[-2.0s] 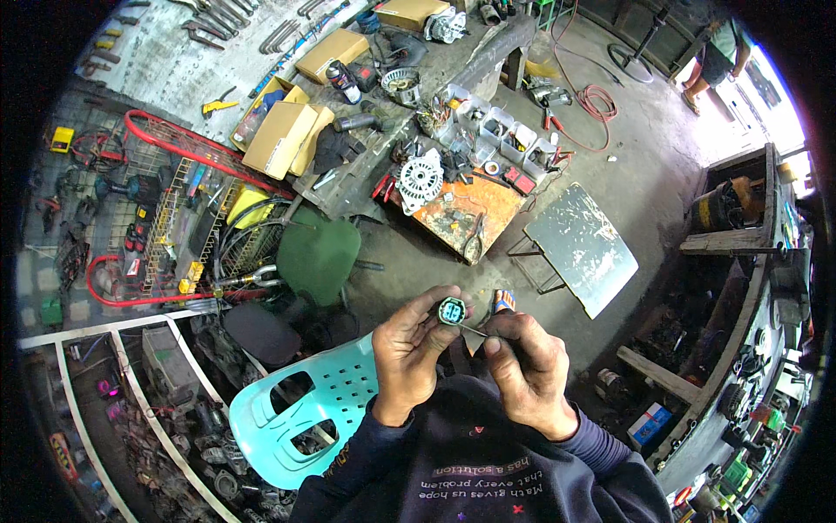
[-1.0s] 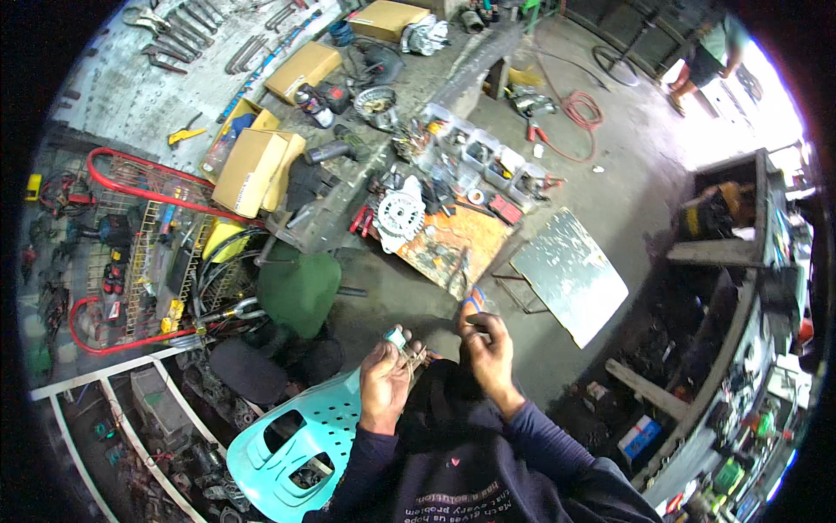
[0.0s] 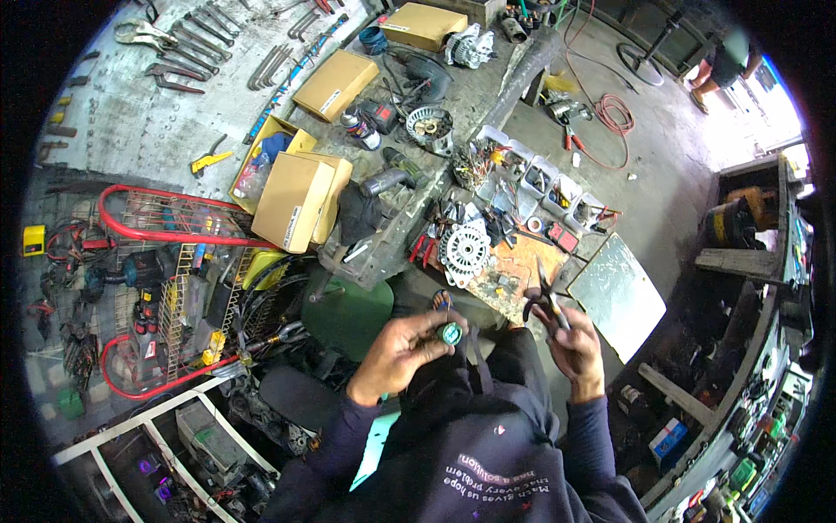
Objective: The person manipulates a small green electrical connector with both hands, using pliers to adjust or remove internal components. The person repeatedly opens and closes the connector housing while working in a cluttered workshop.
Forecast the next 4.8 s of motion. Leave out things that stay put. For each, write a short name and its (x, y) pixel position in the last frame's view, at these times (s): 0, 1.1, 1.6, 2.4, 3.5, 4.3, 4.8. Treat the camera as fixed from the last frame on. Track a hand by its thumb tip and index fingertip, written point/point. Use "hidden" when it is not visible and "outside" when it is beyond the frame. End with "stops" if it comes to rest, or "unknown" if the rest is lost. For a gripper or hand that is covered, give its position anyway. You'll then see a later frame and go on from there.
green electrical connector: (449, 333) (480, 359) (483, 365) (509, 324) (509, 329) (516, 334) (519, 336)
needle-nose pliers: (547, 297) (552, 382) (557, 379) (558, 336) (577, 365) (563, 373) (555, 353)
left hand: (450, 345)/(461, 325) (487, 380)/(491, 342) (469, 373)/(503, 348) (519, 335)/(515, 315) (502, 297)/(521, 322) (528, 343)/(521, 347) (532, 307)/(521, 333)
right hand: (562, 337)/(544, 313) (579, 418)/(592, 404) (576, 414)/(585, 395) (574, 354)/(578, 333) (580, 396)/(593, 382) (562, 401)/(578, 375) (565, 376)/(565, 357)

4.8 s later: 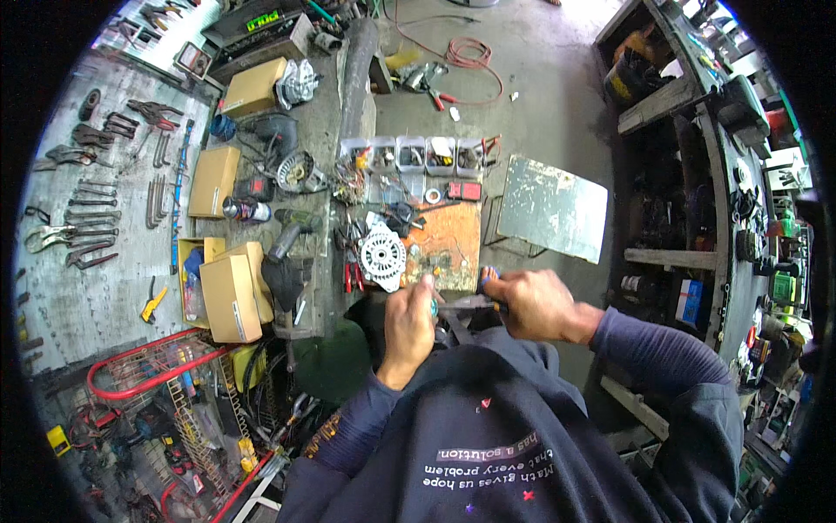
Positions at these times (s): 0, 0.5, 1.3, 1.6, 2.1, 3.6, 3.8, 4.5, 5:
green electrical connector: (432, 307) (407, 302) (414, 310) (417, 322) (412, 317) (433, 323) (429, 319) (429, 304) (441, 320)
needle-nose pliers: (483, 302) (491, 296) (479, 303) (481, 316) (481, 312) (494, 313) (493, 308) (508, 304) (503, 311)
left hand: (425, 276)/(437, 302) (387, 268)/(425, 296) (394, 274)/(425, 305) (406, 285)/(425, 316) (400, 276)/(425, 309) (427, 283)/(439, 311) (423, 277)/(439, 307) (407, 257)/(444, 293) (436, 284)/(439, 303)
right hand: (510, 316)/(498, 299) (517, 322)/(524, 299) (524, 326)/(526, 305) (519, 335)/(516, 311) (502, 325)/(502, 310) (532, 321)/(532, 303) (526, 318)/(528, 300) (542, 330)/(547, 312) (540, 332)/(541, 312)

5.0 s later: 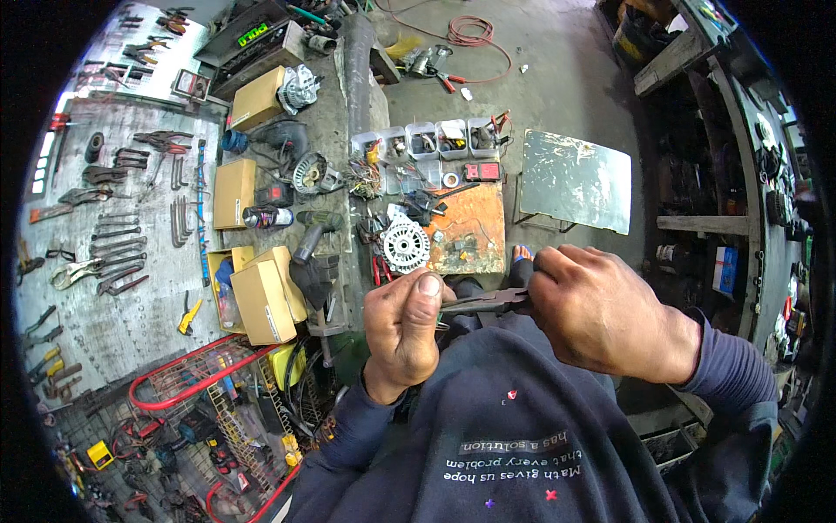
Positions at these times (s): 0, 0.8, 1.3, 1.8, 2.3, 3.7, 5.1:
green electrical connector: (440, 315) (432, 315) (438, 302) (438, 309) (430, 303) (444, 304) (447, 277)
needle-nose pliers: (509, 301) (490, 308) (508, 292) (494, 304) (492, 303) (522, 283) (512, 270)
left hand: (427, 280)/(441, 297) (419, 271)/(438, 314) (422, 267)/(447, 289) (426, 275)/(444, 301) (410, 263)/(438, 296) (422, 263)/(464, 291) (500, 272)/(484, 275)
right hand: (550, 321)/(551, 299) (517, 319)/(520, 306) (548, 316)/(550, 297) (524, 327)/(526, 312) (503, 322)/(520, 318) (581, 293)/(577, 271) (540, 291)/(543, 275)

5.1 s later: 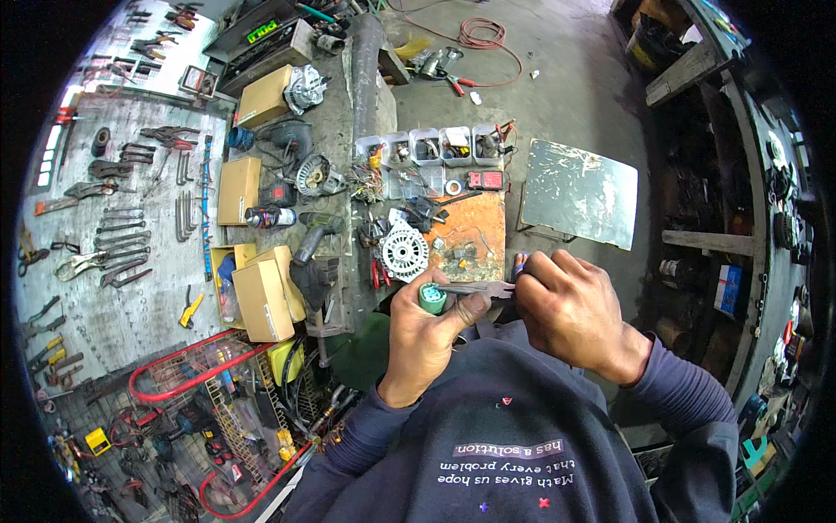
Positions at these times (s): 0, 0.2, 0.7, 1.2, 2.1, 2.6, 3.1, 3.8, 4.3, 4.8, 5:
green electrical connector: (432, 297) (435, 295) (441, 277) (449, 289) (435, 310) (432, 327) (442, 328) (440, 313) (439, 322) (434, 329) (438, 329)
needle-nose pliers: (500, 290) (502, 289) (495, 279) (517, 232) (531, 325) (526, 333) (523, 332) (535, 328) (548, 329) (532, 346) (527, 347)
left hand: (485, 295)/(470, 296) (488, 290)/(470, 296) (479, 265)/(475, 267) (484, 281)/(464, 298) (476, 302)/(456, 299) (478, 334)/(454, 313) (486, 327)/(459, 310) (468, 323)/(464, 294) (466, 336)/(456, 302) (463, 340)/(457, 304) (474, 339)/(459, 299)
right hand: (527, 314)/(532, 298) (525, 311)/(530, 300) (509, 299)/(513, 292) (531, 251)/(537, 247) (531, 345)/(544, 345) (555, 362)/(567, 350) (558, 356)/(567, 344) (566, 357)/(578, 339) (571, 360)/(584, 343) (560, 376)/(572, 357) (558, 376)/(570, 360)

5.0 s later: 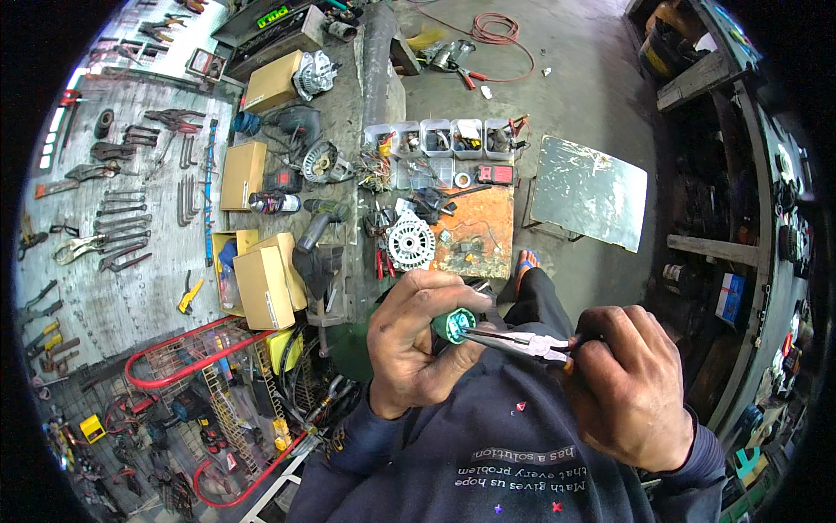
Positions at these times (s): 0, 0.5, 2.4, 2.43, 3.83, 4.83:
green electrical connector: (455, 326) (457, 316) (434, 313) (434, 315) (436, 312) (437, 307)
needle-nose pliers: (543, 346) (541, 340) (536, 331) (534, 334) (538, 318) (539, 316)
left hand: (490, 337)/(478, 295) (493, 325)/(472, 289) (480, 347)/(455, 282) (480, 348)/(455, 284) (476, 360)/(457, 286) (480, 309)/(460, 281)
right hand: (572, 377)/(586, 361) (580, 377)/(594, 351) (566, 364)/(582, 351) (569, 364)/(583, 350) (580, 356)/(593, 335) (585, 352)/(597, 338)

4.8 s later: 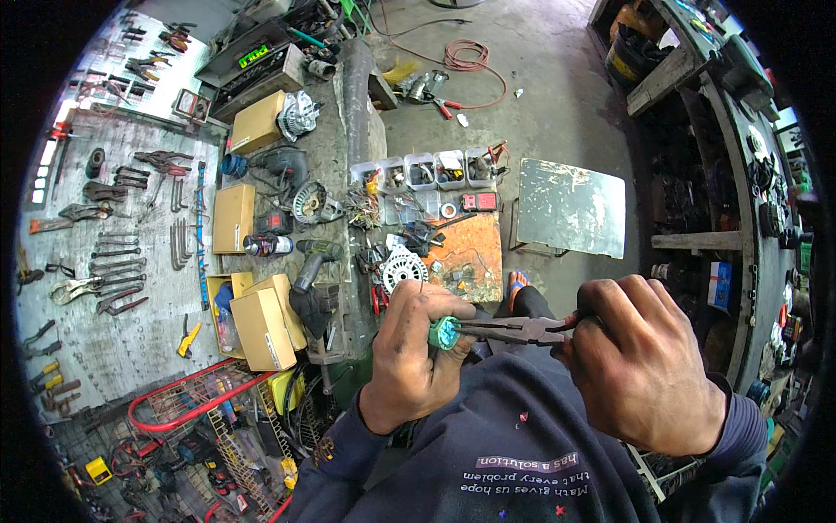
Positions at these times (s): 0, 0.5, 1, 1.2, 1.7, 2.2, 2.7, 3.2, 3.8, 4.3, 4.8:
green electrical connector: (444, 333) (445, 341) (435, 333) (432, 331) (449, 332) (449, 328) (443, 333) (413, 320) (400, 301) (394, 318) (414, 327)
needle-nose pliers: (537, 331) (527, 335) (514, 326) (527, 320) (528, 323) (525, 320) (515, 334) (484, 351) (462, 345) (478, 326) (490, 331)
left hand: (483, 331)/(462, 308) (475, 308)/(458, 328) (482, 302)/(452, 325) (485, 305)/(452, 323) (490, 313)/(461, 321) (486, 322)/(463, 319) (461, 316)/(447, 323) (429, 282)/(420, 305) (418, 258)/(409, 283) (409, 272)/(403, 294) (422, 287)/(417, 308)
right hand: (582, 356)/(591, 342) (568, 373)/(576, 343) (563, 359)/(569, 334) (575, 352)/(584, 323) (588, 345)/(603, 329) (585, 342)/(600, 319) (555, 361)/(555, 340) (469, 377)/(490, 394) (446, 372)/(461, 395) (509, 357)/(521, 342) (519, 371)/(534, 352)

